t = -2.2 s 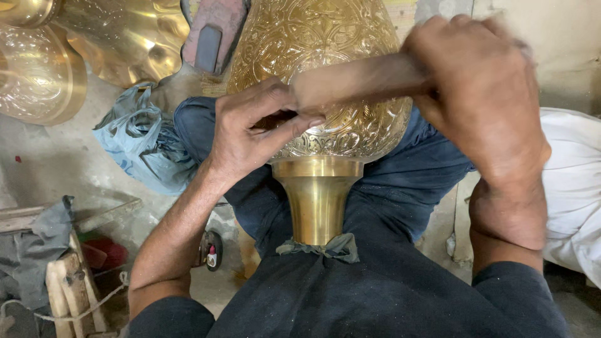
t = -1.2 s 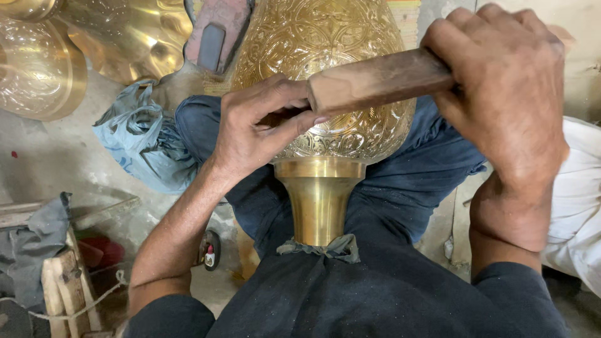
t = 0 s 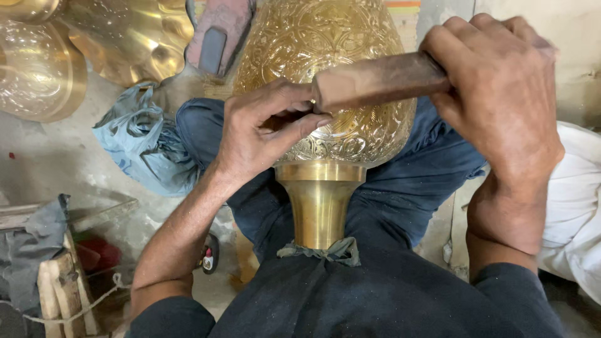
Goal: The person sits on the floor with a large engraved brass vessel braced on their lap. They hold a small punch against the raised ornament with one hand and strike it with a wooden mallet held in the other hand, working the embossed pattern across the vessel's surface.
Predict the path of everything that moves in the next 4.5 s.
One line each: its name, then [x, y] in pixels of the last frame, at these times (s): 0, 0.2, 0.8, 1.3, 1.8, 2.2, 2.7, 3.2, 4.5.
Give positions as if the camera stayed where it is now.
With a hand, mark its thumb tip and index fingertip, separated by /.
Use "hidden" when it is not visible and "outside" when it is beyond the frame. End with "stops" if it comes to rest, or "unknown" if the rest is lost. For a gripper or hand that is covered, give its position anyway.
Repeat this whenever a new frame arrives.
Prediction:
wooden mallet stick: [424, 72] [427, 75] [413, 64] [420, 70] [418, 73] [418, 71] [420, 74] [440, 56] [427, 61]
right hand: [442, 79]/[442, 55] [446, 88]/[446, 67] [420, 72]/[425, 41] [434, 78]/[436, 56] [426, 75]/[432, 44] [432, 72]/[436, 48] [414, 82]/[429, 57] [434, 97]/[439, 68] [418, 84]/[431, 51]

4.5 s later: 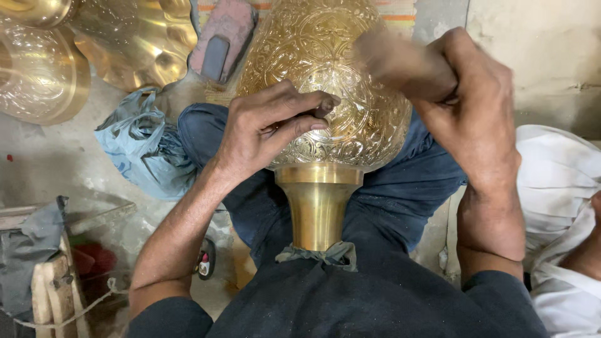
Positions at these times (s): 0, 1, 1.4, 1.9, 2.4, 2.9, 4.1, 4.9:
wooden mallet stick: [423, 71] [436, 76] [431, 86] [394, 93] [418, 63] [416, 40] [410, 55] [411, 66]
small metal punch: [324, 107] [242, 63] [217, 50] [320, 110] [319, 116] [313, 119] stops
left hand: [318, 124]/[321, 95] [243, 38]/[250, 43] [230, 40]/[224, 37] [324, 122]/[320, 101] [326, 129]/[315, 105] [323, 130]/[307, 114] [320, 126]/[308, 108] [323, 130]/[308, 107]
right hand: [415, 92]/[426, 62] [416, 58]/[416, 57] [407, 70]/[411, 69] [399, 118]/[412, 81] [409, 68]/[414, 26] [406, 65]/[412, 25] [411, 74]/[417, 30] [425, 67]/[434, 48]

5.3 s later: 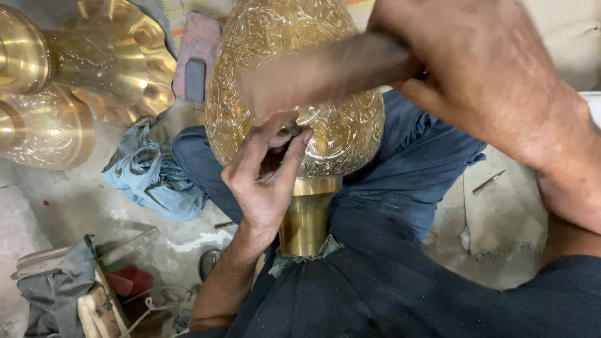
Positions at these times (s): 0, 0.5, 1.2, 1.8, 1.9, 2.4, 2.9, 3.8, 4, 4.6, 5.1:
wooden mallet stick: [377, 61] [392, 53] [396, 55] [397, 78] [395, 74] [400, 81] [400, 79] [496, 31] [393, 90] [431, 56] [404, 98]
small metal punch: [293, 129] [296, 127] [299, 127] [300, 128] [300, 128] hidden hidden [302, 125] [302, 125] [302, 128] [303, 119]
left hand: [301, 138]/[285, 128] [305, 138]/[290, 129] [306, 139]/[289, 125] [305, 139]/[291, 125] [307, 137]/[292, 119] [306, 139]/[294, 126] [308, 142]/[295, 123] [308, 141]/[297, 115] [306, 141]/[294, 117] [307, 142]/[296, 116] [307, 144]/[300, 114]
right hand: [387, 75]/[383, 41] [392, 79]/[389, 38] [398, 71]/[392, 43] [404, 75]/[400, 49] [403, 76]/[403, 53] [404, 86]/[406, 59] [412, 90]/[412, 57] [414, 73]/[403, 46] [410, 87]/[409, 72] [417, 98]/[415, 63] [410, 102]/[419, 77]

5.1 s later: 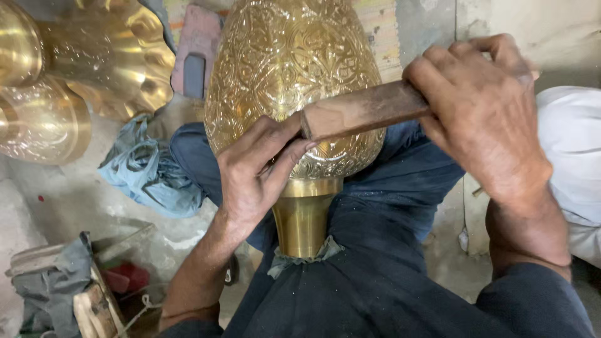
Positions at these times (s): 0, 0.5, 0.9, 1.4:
wooden mallet stick: [408, 99] [409, 103] [395, 100] [406, 105]
small metal punch: [304, 118] [306, 109] [307, 102] [324, 119]
left hand: [308, 143]/[302, 112] [306, 141]/[304, 116] [303, 117]/[307, 93] [315, 136]/[325, 110]
right hand: [414, 102]/[424, 77] [423, 95]/[421, 79] [398, 120]/[411, 91] [403, 123]/[418, 85]

